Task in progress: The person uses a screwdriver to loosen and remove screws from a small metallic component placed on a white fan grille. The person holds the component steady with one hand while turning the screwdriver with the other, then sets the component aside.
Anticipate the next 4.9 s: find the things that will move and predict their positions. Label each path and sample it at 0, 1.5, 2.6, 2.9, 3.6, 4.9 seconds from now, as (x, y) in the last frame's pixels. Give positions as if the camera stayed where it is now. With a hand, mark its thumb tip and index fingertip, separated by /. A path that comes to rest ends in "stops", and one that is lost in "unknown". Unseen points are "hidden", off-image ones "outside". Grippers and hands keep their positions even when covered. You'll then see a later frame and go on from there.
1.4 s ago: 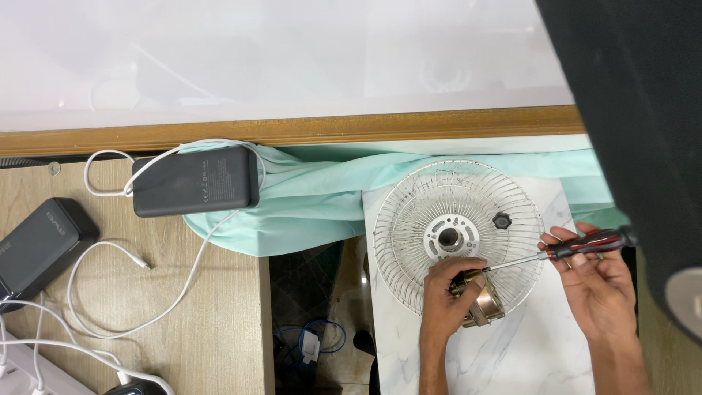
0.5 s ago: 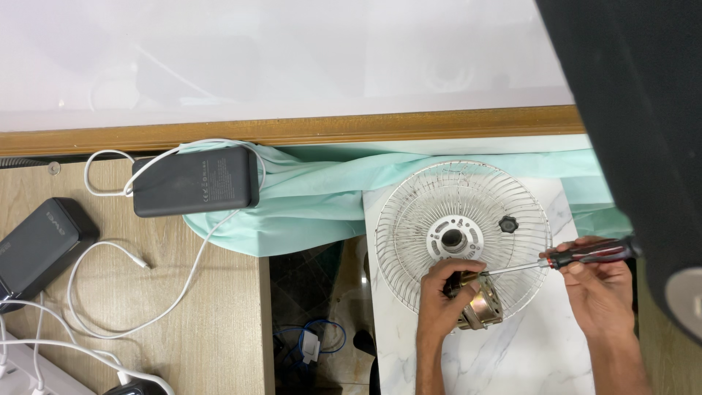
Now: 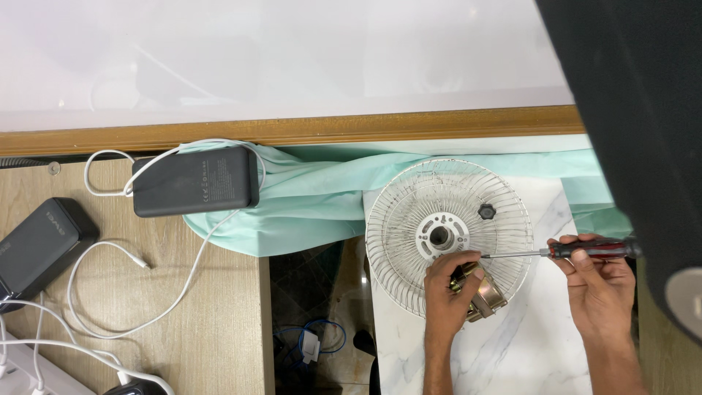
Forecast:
red and black screwdriver: (570, 250) (584, 255) (570, 253) (563, 257) (587, 260) (574, 273)
brass-colored metal fan motor: (478, 292) (490, 279) (493, 284) (477, 253) (472, 251) (478, 246)
white wire fan grille: (444, 237) (439, 239) (433, 252) (438, 242) (441, 230) (435, 223)
left hand: (480, 272)/(477, 257) (509, 274)/(486, 260) (494, 292)/(491, 252) (501, 272)/(451, 235) (498, 266)/(440, 239) (477, 262)/(454, 234)
right hand: (576, 251)/(580, 246) (602, 258)/(604, 260) (568, 256)/(578, 250) (557, 256)/(568, 249) (615, 263)/(609, 260) (600, 274)/(590, 273)

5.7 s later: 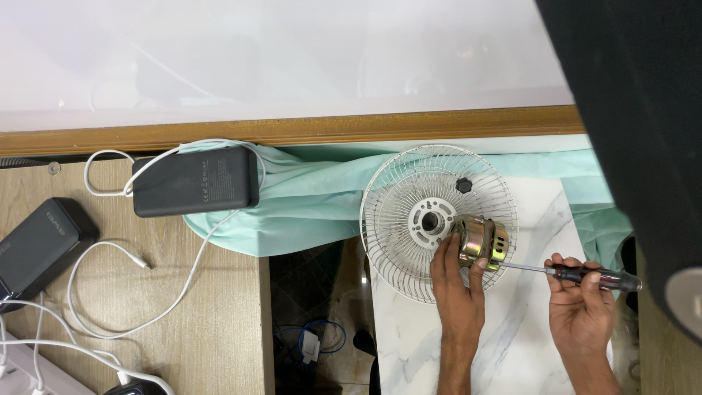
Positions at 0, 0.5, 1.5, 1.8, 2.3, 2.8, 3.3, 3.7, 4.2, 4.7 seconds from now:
red and black screwdriver: (570, 273) (572, 273) (572, 269) (580, 272) (562, 284) (560, 288) (558, 290) (550, 292) (541, 287) (541, 287)
left hand: (480, 258)/(455, 236) (484, 258)/(457, 238) (491, 269)/(464, 241) (500, 268)/(469, 235) (498, 267)/(476, 247) (498, 267)/(477, 246) (498, 266)/(477, 247) (494, 266)/(469, 246) (490, 267)/(461, 247) (491, 267)/(468, 249)
right hand: (595, 273)/(584, 273) (599, 271)/(586, 272) (593, 266)/(585, 267) (598, 276)/(599, 275) (584, 293)/(577, 288) (579, 301)/(577, 295) (576, 306)/(579, 297) (564, 309)/(564, 296) (557, 303)/(558, 287) (574, 292)/(556, 293)

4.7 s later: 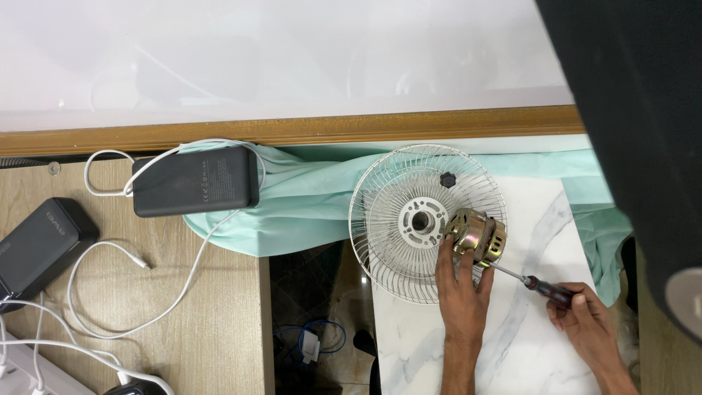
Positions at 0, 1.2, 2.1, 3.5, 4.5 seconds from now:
right hand: (575, 293)/(557, 294) (566, 304)/(565, 283) (576, 299)/(566, 286) (580, 297)/(571, 283) (579, 290)/(558, 290)

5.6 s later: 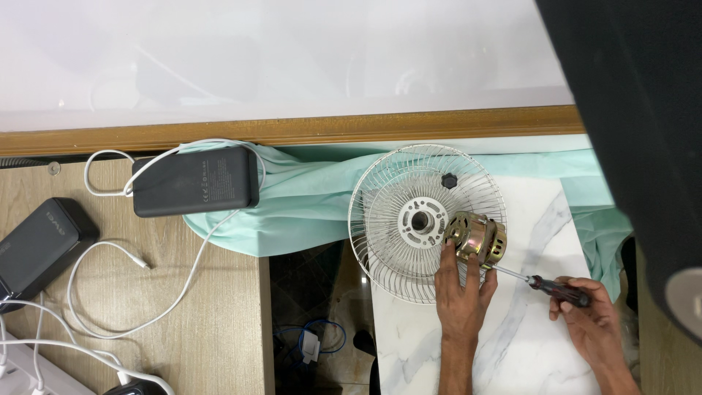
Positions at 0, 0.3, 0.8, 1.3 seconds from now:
right hand: (569, 306)/(572, 285) (572, 305)/(570, 287) (572, 307)/(576, 286) (578, 294)/(572, 285)

